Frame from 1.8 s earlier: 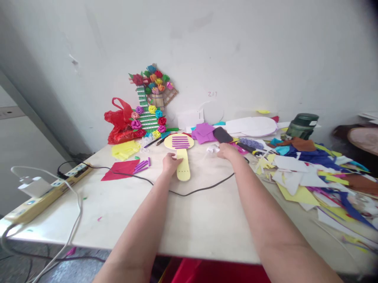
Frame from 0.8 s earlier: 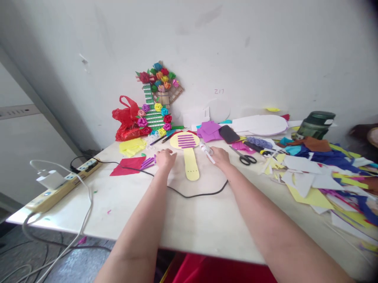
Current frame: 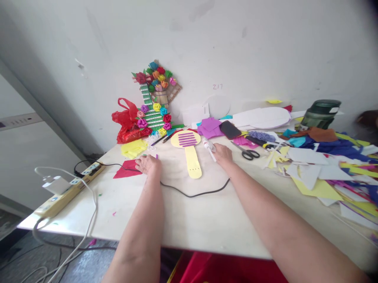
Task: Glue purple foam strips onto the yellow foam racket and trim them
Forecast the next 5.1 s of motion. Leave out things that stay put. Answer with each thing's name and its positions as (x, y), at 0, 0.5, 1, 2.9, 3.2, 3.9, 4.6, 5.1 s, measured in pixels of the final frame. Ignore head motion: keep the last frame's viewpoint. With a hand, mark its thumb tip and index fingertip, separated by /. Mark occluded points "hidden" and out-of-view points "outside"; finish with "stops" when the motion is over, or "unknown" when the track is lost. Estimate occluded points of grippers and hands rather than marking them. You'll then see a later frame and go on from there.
white hot glue gun: (209, 147) (210, 147) (212, 145) (208, 135) (206, 138) (208, 141) (214, 146) (214, 146)
purple foam strip: (157, 157) (168, 146) (190, 148) (183, 150) (184, 150) (184, 149) (188, 147) (196, 147)
left hand: (156, 157)/(153, 159) (166, 150)/(165, 152) (189, 151)/(188, 149) (178, 147)/(179, 148) (183, 146)/(182, 146) (183, 141)/(182, 144) (166, 135)/(162, 129) (195, 149)/(196, 149)
right hand: (210, 150)/(212, 150) (212, 150)/(212, 150) (212, 148)/(213, 147) (205, 141)/(207, 140) (203, 142)/(206, 141) (208, 141)/(211, 139) (190, 146)/(191, 148) (198, 146)/(198, 146)

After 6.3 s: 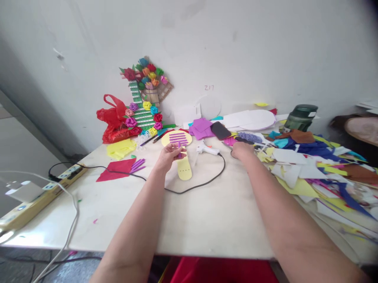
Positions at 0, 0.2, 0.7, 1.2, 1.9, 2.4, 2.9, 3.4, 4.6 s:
purple foam strip: (180, 149) (179, 148) (185, 150) (189, 152) (188, 149) (182, 146) (182, 148) (182, 149) (178, 149)
black-handled scissors: (233, 151) (233, 147) (201, 141) (196, 144) (197, 145) (197, 152) (195, 153) (195, 153) (204, 145)
left hand: (183, 149)/(179, 147) (180, 148)/(178, 145) (188, 152)/(186, 148) (194, 155)/(190, 154) (189, 151)/(189, 153) (184, 146)/(182, 147) (184, 147)/(183, 149) (184, 147)/(183, 150) (178, 149)/(180, 151)
right hand: (231, 152)/(233, 148) (232, 148)/(235, 144) (193, 144)/(199, 137) (189, 148)/(194, 140) (189, 147)/(192, 142) (189, 154)/(195, 157) (189, 156)/(191, 157) (189, 158)/(190, 158) (196, 139)/(198, 146)

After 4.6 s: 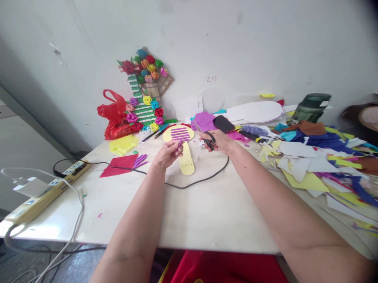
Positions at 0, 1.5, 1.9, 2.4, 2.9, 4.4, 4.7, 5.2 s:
purple foam strip: (180, 144) (180, 140) (180, 141) (179, 142) (179, 142) (180, 140) (181, 143) (188, 145)
black-handled scissors: (206, 138) (193, 144) (192, 146) (192, 146) (192, 146) (192, 144) (195, 139) (197, 137)
left hand: (179, 144)/(182, 145) (179, 140)/(180, 139) (180, 142)/(179, 142) (179, 141)/(179, 141) (180, 142)/(180, 143) (180, 142)/(180, 142) (181, 143)/(182, 142) (188, 148)/(187, 147)
right hand: (198, 132)/(201, 141) (187, 149)/(190, 146) (187, 154)/(190, 145) (187, 152)/(190, 145) (186, 153)/(190, 146) (188, 150)/(191, 148) (190, 147)/(189, 140) (190, 143)/(189, 135)

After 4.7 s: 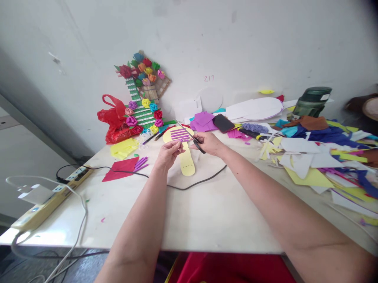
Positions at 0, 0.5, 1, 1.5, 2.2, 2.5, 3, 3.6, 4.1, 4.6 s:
black-handled scissors: (194, 140) (196, 138) (196, 138) (194, 146) stops
left hand: (181, 144)/(182, 143) (187, 149)/(186, 149) (186, 148)/(185, 149) (181, 143)/(181, 143) stops
right hand: (190, 148)/(189, 141) (190, 144)/(188, 136) (191, 145)/(190, 138) (190, 153)/(191, 146) (189, 153)/(190, 147) (189, 154)/(190, 148) (188, 152)/(190, 147) (188, 155)/(192, 149) (187, 154)/(192, 150) (188, 151)/(190, 144)

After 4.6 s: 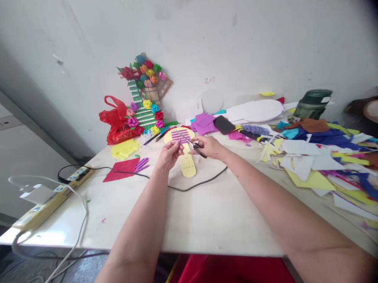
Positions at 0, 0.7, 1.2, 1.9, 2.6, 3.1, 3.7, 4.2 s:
purple foam strip: (180, 144) (180, 145) (179, 145) (180, 144) (181, 144) (190, 147) (189, 149) (190, 150)
left hand: (179, 144)/(179, 145) (180, 144)/(178, 146) (180, 144)/(178, 146) (179, 144)/(179, 145) (181, 144)/(181, 144) (189, 150)/(187, 151) (190, 151)/(188, 153) (191, 152)/(189, 151)

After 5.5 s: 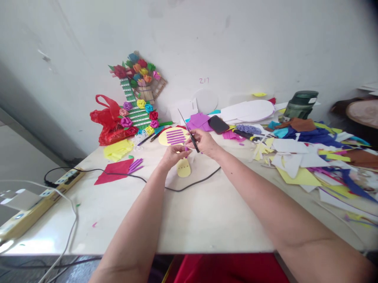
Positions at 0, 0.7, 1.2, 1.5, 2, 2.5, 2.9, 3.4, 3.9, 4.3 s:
black-handled scissors: (193, 138) (194, 140) (197, 144) (199, 148) (197, 150) (197, 151) (197, 151) (204, 144) (212, 143) (204, 141)
left hand: (191, 153)/(189, 155) (190, 151)/(190, 155) (185, 147)/(185, 151) (182, 146)/(183, 150) (183, 147)/(183, 151) stops
right hand: (186, 147)/(187, 135) (185, 146)/(188, 136) (191, 149)/(192, 146) (195, 154)/(194, 151) (192, 158)/(193, 154) (192, 157)/(192, 155) (193, 157)/(193, 155) (197, 151)/(197, 150) (205, 150)/(210, 148) (198, 150)/(197, 144)

